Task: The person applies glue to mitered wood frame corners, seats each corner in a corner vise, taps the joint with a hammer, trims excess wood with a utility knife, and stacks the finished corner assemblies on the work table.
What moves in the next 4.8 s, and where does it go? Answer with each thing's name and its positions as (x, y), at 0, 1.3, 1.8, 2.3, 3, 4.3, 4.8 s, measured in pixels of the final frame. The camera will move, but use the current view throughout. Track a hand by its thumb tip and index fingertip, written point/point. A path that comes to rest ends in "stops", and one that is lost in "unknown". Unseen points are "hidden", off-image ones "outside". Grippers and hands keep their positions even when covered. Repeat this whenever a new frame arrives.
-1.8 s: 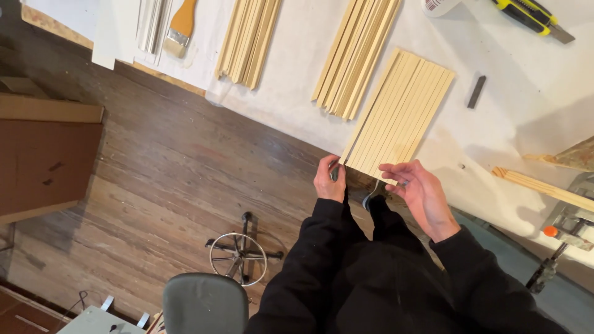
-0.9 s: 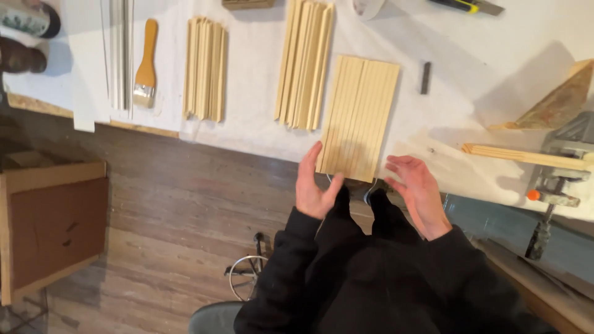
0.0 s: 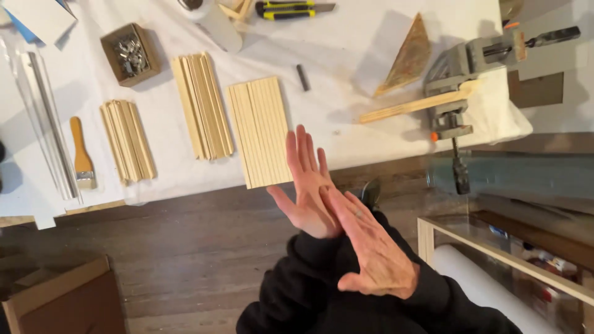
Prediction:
small metal V-nail: (337, 133) (330, 134) (430, 207) (427, 274) (220, 324) outside outside
left hand: (269, 194)/(290, 133) (334, 129)/(331, 131) (418, 208)/(417, 203) (414, 273)/(413, 265) (227, 321)/(221, 309) outside outside/(129, 327)
right hand: (340, 289)/(335, 189) (477, 231)/(467, 217) (456, 221)/(454, 223) (432, 274)/(429, 265) (235, 318)/(231, 315) (148, 302)/(149, 301) outside

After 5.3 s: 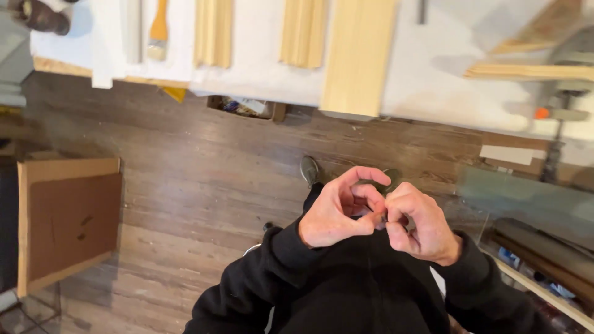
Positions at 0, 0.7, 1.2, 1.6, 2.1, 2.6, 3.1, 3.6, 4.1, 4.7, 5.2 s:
small metal V-nail: (384, 218) (419, 98) (431, 90) stops
left hand: (375, 223)/(385, 180) (421, 93)/(423, 88) (401, 40)/(397, 25) outside outside (581, 95)/(570, 65) outside/(586, 99) (573, 100)/(593, 70) (546, 95)/(573, 71) (549, 97)/(576, 71) (543, 100)/(571, 74)
right hand: (383, 226)/(391, 219) (586, 245)/(577, 229) (581, 210)/(564, 196) (572, 204)/(562, 202) (555, 94)/(585, 76) (574, 106)/(592, 77) (593, 123)/outside outside (590, 104)/outside (586, 107)/(592, 85) (592, 104)/outside

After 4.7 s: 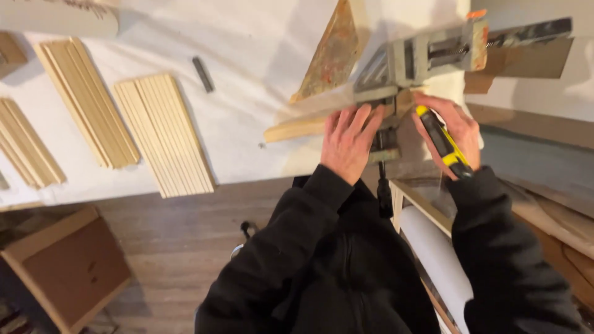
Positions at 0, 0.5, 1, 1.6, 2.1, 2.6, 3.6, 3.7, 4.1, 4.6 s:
yellow and black utility knife: (442, 141) (437, 144) (434, 152) (491, 196) (460, 210) (390, 258) (331, 326) (320, 332) (362, 299) (412, 302)
left hand: (366, 138)/(379, 110) (364, 141)/(375, 115) (365, 139)/(374, 114) (408, 194)/(403, 189) (302, 209)/(312, 216) (279, 231)/(288, 220) (291, 267)/(289, 247) (292, 264)/(287, 244) (282, 261)/(289, 252) (343, 268)/(343, 256)
right hand: (416, 133)/(413, 110) (413, 135)/(411, 114) (412, 141)/(410, 121) (440, 195)/(432, 182) (426, 208)/(413, 192) (363, 245)/(356, 227) (311, 276)/(315, 259) (306, 280)/(311, 262) (343, 265)/(343, 244) (388, 270)/(381, 247)

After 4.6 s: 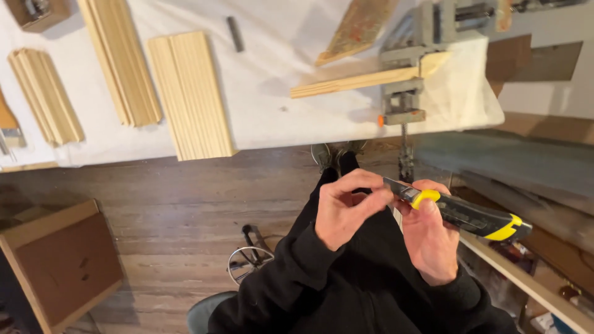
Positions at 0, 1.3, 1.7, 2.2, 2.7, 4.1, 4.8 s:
yellow and black utility knife: (464, 215) (483, 93) (483, 107) (486, 97) (483, 87) (486, 94) (533, 117)
left hand: (384, 196)/(384, 185) (406, 85)/(419, 52) (408, 82)/(418, 51) (407, 84)/(415, 54) (406, 87)/(412, 55) (403, 87)/(413, 56) (434, 116)/(430, 86)
right hand: (429, 203)/(419, 185) (455, 72)/(461, 54) (460, 82)/(460, 61) (456, 74)/(458, 56) (446, 73)/(452, 56) (451, 77)/(456, 60) (471, 115)/(472, 104)

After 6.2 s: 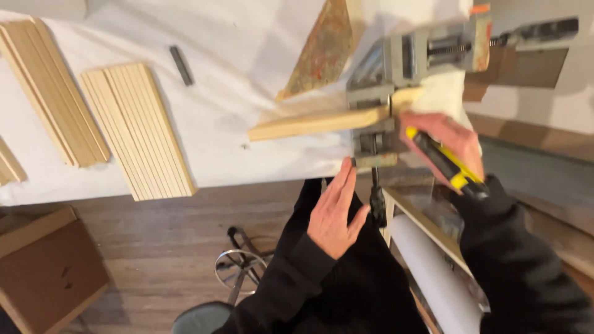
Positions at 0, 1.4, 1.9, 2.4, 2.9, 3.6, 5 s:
yellow and black utility knife: (443, 161) (465, 143) (464, 136) (467, 133) (463, 199) (278, 26) outside
bundle of long wood strips: (54, 93) (54, 93) (54, 93) (54, 93) (54, 93) (54, 93) (68, 78)
left hand: (369, 207)/(354, 166) (367, 202)/(354, 165) (366, 201)/(353, 162) (367, 203)/(352, 163) (374, 214)/(370, 191) (181, 242)/(201, 249) (134, 108)/(79, 83)
right hand: (416, 128)/(416, 111) (422, 135)/(412, 115) (421, 131)/(416, 115) (419, 124)/(418, 109) (412, 198)/(409, 184) (290, 60)/(301, 30) (199, 176)/(201, 163)

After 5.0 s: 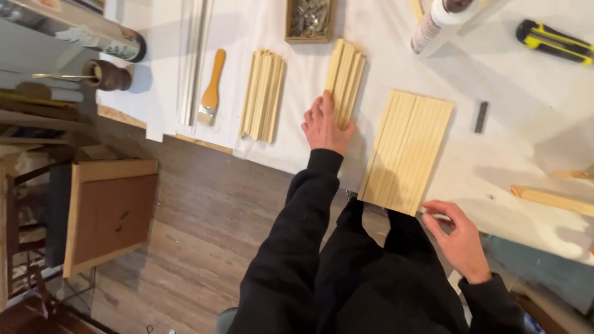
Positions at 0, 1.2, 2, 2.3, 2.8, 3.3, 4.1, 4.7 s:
flat row of wood strips: (406, 152) (406, 152) (416, 150) (406, 145) (400, 146) (394, 143) stops
bundle of long wood strips: (343, 85) (312, 99) (312, 106) (312, 106) (312, 106) (305, 107) stops
left hand: (347, 123)/(325, 88) (331, 141)/(305, 114) (384, 198)/(368, 170) (373, 194)/(358, 167) (374, 190)/(354, 164) (303, 138)/(293, 127) (373, 161)/(375, 162) (469, 216)/(471, 207)
right hand: (426, 214)/(425, 202) (432, 212)/(445, 192) (423, 209)/(430, 180) (409, 209)/(419, 179) (405, 205)/(416, 178) (425, 211)/(422, 206) (435, 226)/(431, 225) (486, 263)/(475, 270)

